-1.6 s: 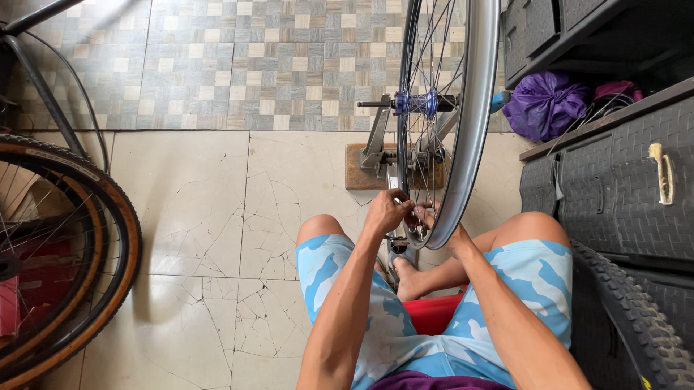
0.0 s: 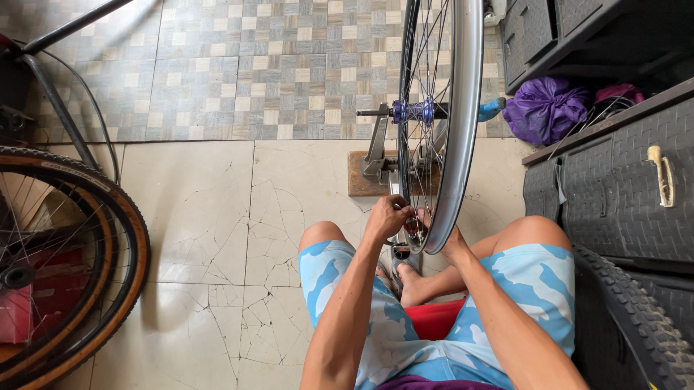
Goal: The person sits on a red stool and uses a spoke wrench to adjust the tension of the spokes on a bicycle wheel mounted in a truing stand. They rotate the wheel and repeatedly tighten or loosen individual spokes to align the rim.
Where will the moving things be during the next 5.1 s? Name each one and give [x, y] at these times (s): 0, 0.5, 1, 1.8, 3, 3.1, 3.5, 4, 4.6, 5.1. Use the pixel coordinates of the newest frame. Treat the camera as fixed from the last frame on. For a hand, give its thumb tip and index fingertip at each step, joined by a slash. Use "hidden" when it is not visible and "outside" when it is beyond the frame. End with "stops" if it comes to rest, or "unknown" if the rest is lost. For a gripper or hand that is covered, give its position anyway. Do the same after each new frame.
bicycle wheel with grey rim and blue hub: [428, 110] [428, 112] [426, 108] [396, 111] [388, 111] stops
small red spoke wrench: [414, 223] [417, 219] [424, 206] [402, 219] [398, 216] stops
left hand: [411, 207]/[405, 208] [404, 202]/[406, 194] [405, 206]/[403, 203] [396, 214]/[392, 214] [393, 206]/[388, 206] stops
right hand: [421, 212]/[416, 219] [415, 215]/[413, 213] [434, 209]/[428, 209] [407, 217]/[403, 218] [409, 218]/[405, 216] [405, 226]/[405, 217] [405, 216]/[400, 212] [403, 222]/[398, 216] [400, 226]/[398, 218] [405, 215]/[398, 211]

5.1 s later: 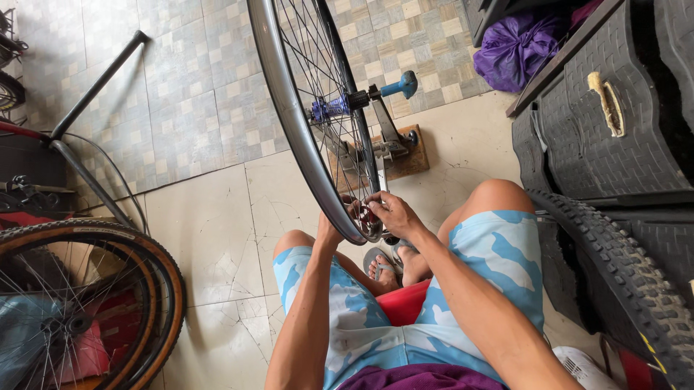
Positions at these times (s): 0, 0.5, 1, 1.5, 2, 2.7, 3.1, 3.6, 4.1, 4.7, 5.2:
small red spoke wrench: [363, 208] [362, 210] [385, 189] [377, 210] [369, 211] stops
right hand: [370, 205]/[366, 202] [370, 211]/[369, 201] [388, 190]/[384, 184] [375, 208]/[371, 206] [373, 204]/[370, 205] [373, 205]/[372, 206] [375, 210]/[370, 203] [374, 213]/[373, 206] [375, 213]/[372, 209] [370, 220]/[371, 217] [366, 212]/[370, 208]

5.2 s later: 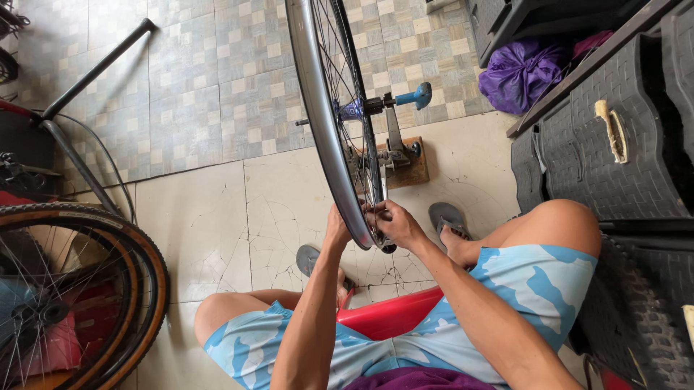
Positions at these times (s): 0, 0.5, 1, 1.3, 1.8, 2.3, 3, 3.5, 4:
small red spoke wrench: [372, 216] [373, 218] [369, 217] [372, 216] [373, 221] [384, 208] [378, 217] stops
right hand: [368, 216]/[372, 213] [378, 217]/[376, 214] [376, 217]/[375, 212] [372, 214]/[378, 210] [375, 210]/[371, 214] [387, 202]/[386, 211] [377, 218]/[383, 220] [372, 225]/[374, 214] [378, 217]/[373, 215]

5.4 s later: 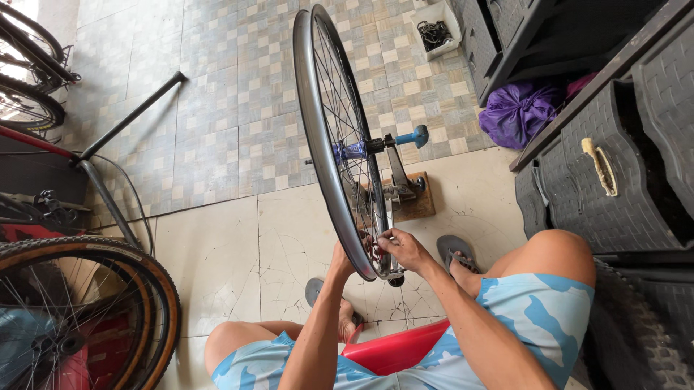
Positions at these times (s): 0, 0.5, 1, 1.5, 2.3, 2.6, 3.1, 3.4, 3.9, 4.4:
small red spoke wrench: [376, 245] [377, 246] [376, 243] [373, 244] [394, 230] [380, 246] [380, 245] [376, 246] [379, 243] [375, 247]
right hand: [381, 241]/[378, 242] [380, 240]/[376, 240] [380, 241]/[378, 239] [379, 248]/[378, 246] [397, 233]/[394, 228] [383, 251]/[379, 245] [381, 249]/[378, 244] stops

